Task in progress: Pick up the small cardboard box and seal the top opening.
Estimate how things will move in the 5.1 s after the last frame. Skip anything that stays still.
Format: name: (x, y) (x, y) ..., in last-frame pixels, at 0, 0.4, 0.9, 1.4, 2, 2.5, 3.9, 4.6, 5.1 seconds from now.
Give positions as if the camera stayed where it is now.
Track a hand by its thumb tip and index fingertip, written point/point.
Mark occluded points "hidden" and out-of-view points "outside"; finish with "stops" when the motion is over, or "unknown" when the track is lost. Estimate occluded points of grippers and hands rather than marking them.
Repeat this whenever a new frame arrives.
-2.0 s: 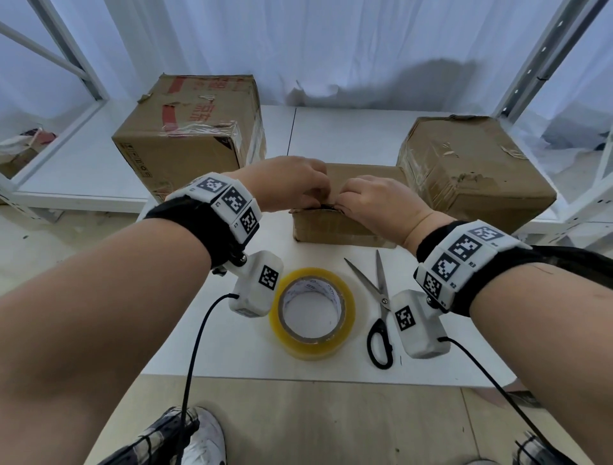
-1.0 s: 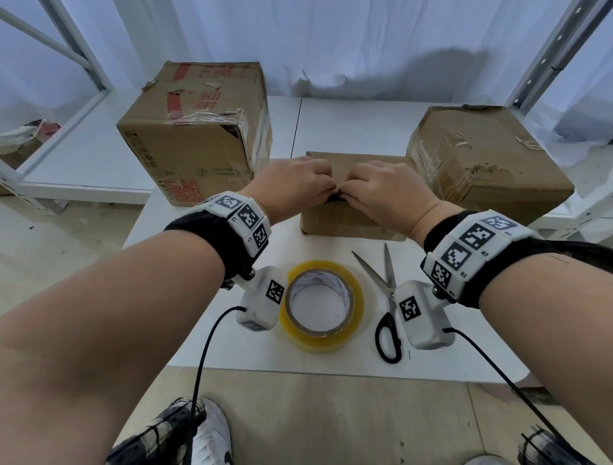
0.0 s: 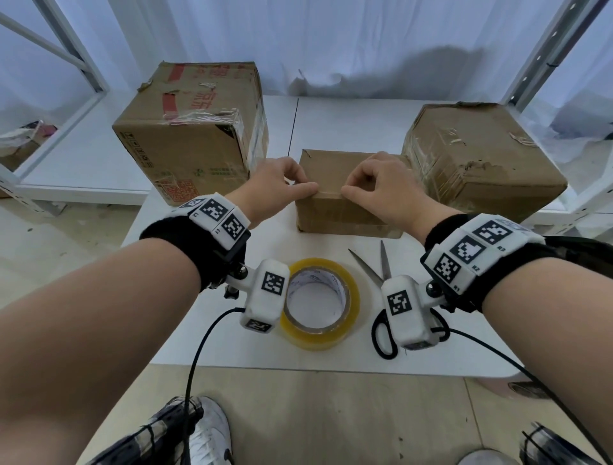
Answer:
yellowish packing tape roll: (317, 303) (317, 303) (317, 303) (317, 303) (317, 303) (318, 308) (339, 237) (329, 221) (331, 215)
left hand: (319, 186)/(306, 185) (300, 177)/(294, 180) (309, 183)/(300, 181) (296, 168)/(297, 184) (312, 176)/(303, 189) (357, 344)/(327, 317) (380, 211)/(367, 234) (375, 209)/(358, 229) (377, 204)/(359, 221)
right hand: (340, 186)/(346, 187) (342, 196)/(339, 192) (354, 194)/(343, 184) (361, 190)/(345, 180) (373, 195)/(363, 182) (376, 272)/(364, 249) (341, 257)/(366, 188) (333, 242)/(365, 178) (336, 239)/(363, 179)

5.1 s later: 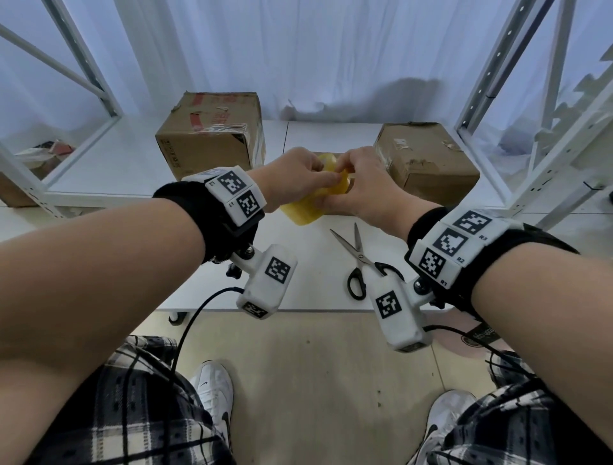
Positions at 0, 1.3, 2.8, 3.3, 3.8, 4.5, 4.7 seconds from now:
yellowish packing tape roll: (314, 190) (332, 193) (335, 203) (327, 180) (320, 182) stops
left hand: (342, 176)/(332, 191) (346, 181)/(334, 153) (353, 188)/(331, 169) (349, 176)/(333, 173) (346, 182)/(329, 173) stops
right hand: (317, 201)/(333, 163) (345, 191)/(347, 160) (348, 192)/(344, 172) (348, 177)/(342, 140) (347, 150)/(344, 154) (345, 162)/(343, 159) (340, 157)/(340, 160)

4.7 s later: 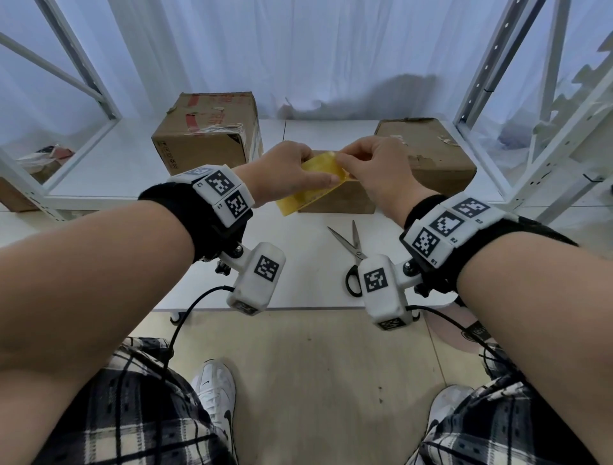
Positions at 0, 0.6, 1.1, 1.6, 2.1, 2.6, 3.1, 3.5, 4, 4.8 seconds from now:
yellowish packing tape roll: (312, 183) (310, 187) (284, 226) (295, 226) (278, 216) (283, 223) (280, 228) (275, 230) (280, 223) (282, 229)
strip of clear tape: hidden hidden hidden hidden (326, 189) (336, 192) (336, 196) (334, 191) (340, 192) (347, 195)
left hand: (339, 176)/(323, 172) (336, 181)/(323, 179) (313, 222)/(297, 225) (309, 212)/(312, 197) (314, 203)/(302, 182) (315, 205)/(329, 186) (311, 208)/(333, 197) (307, 207)/(324, 198) (315, 204)/(339, 187) (320, 212)/(345, 187)
right hand: (335, 155)/(335, 157) (330, 158)/(336, 164) (331, 201)/(330, 213) (328, 191)/(337, 192) (337, 172)/(346, 173) (351, 169)/(360, 168) (345, 170)/(352, 169) (353, 166)/(360, 167) (357, 177)/(364, 174) (359, 181)/(366, 178)

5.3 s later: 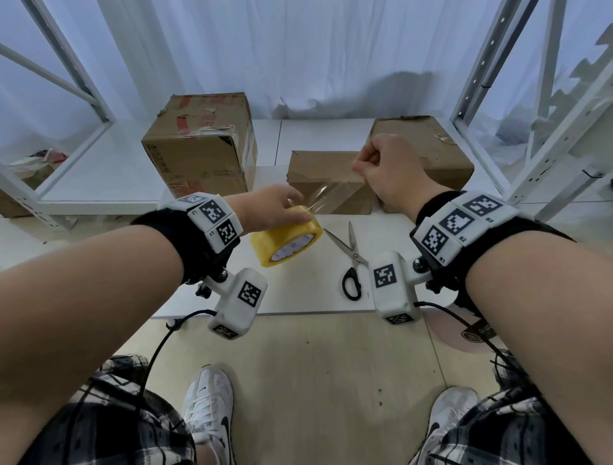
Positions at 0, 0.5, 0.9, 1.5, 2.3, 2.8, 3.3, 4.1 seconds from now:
yellowish packing tape roll: (286, 236) (293, 227) (290, 234) (287, 243) (265, 241) (268, 244) (270, 249) (261, 246)
black-handled scissors: (354, 256) (354, 256) (354, 256) (354, 256) (354, 256) (359, 260) (388, 264) (350, 246)
strip of clear tape: (334, 195) (337, 193) (337, 194) (346, 203) (338, 209) (324, 206) (323, 206) (305, 190)
left hand: (312, 216)/(304, 199) (307, 216)/(316, 186) (304, 226)/(318, 191) (318, 233)/(342, 207) (300, 232)/(323, 209) (300, 235)/(318, 208) (301, 237)/(317, 207) (286, 222)/(298, 191)
right hand: (353, 163)/(358, 163) (353, 169)/(358, 169) (351, 167)/(356, 168) (361, 181)/(365, 181) (374, 221)/(377, 210) (346, 275)/(362, 260) (388, 275)/(399, 256) (334, 261)/(342, 263)

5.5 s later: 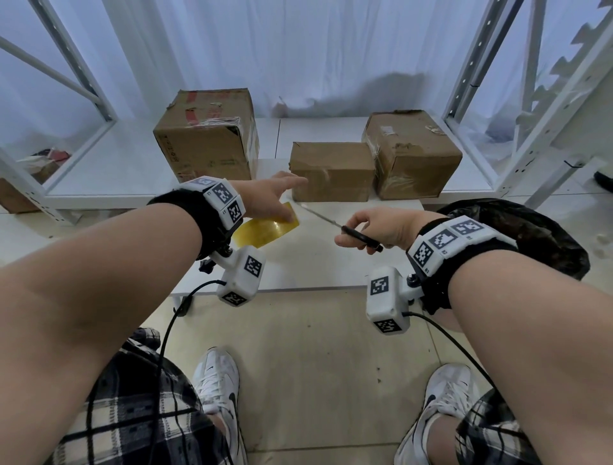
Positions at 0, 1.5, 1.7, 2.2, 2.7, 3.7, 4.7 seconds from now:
yellowish packing tape roll: (265, 226) (278, 233) (273, 232) (276, 236) stops
black-handled scissors: (339, 226) (360, 242) stops
strip of clear tape: (312, 184) (323, 210) (330, 213) (337, 187) (318, 156) stops
left hand: (294, 220)/(307, 182) (305, 231)/(332, 216) (301, 230)/(327, 214) (304, 236)/(304, 216) (305, 145)/(306, 157) (309, 145)/(304, 152) (302, 144)/(298, 150)
right hand: (332, 239)/(345, 238) (320, 212)/(325, 210) (334, 212)/(337, 217) (351, 181)/(357, 186) (329, 154)/(333, 158) stops

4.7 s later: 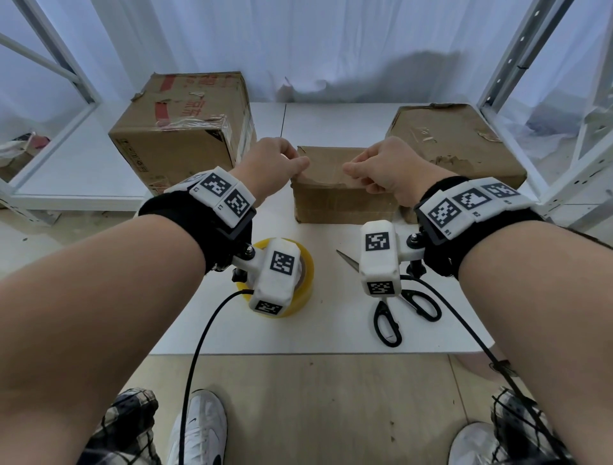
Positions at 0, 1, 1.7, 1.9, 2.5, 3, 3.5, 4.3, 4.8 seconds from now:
yellowish packing tape roll: (275, 278) (275, 278) (275, 278) (275, 278) (275, 278) (275, 278) (275, 278) (275, 278) (296, 268)
strip of clear tape: (327, 170) (328, 178) (328, 180) (328, 182) (324, 180) stops
left hand: (308, 155)/(303, 163) (313, 174)/(308, 183) (313, 176)/(304, 180) (317, 176)/(303, 177) (309, 175)/(302, 177) (306, 164)/(302, 162) (309, 182)/(309, 172) (302, 199)/(294, 193) (311, 279)/(289, 278)
right hand: (343, 166)/(349, 170) (344, 181)/(347, 182) (337, 184)/(355, 173) (338, 183)/(359, 166) (325, 213)/(320, 172) (321, 215)/(316, 171) (343, 185)/(340, 170) (347, 209)/(337, 162) (334, 283)/(343, 218)

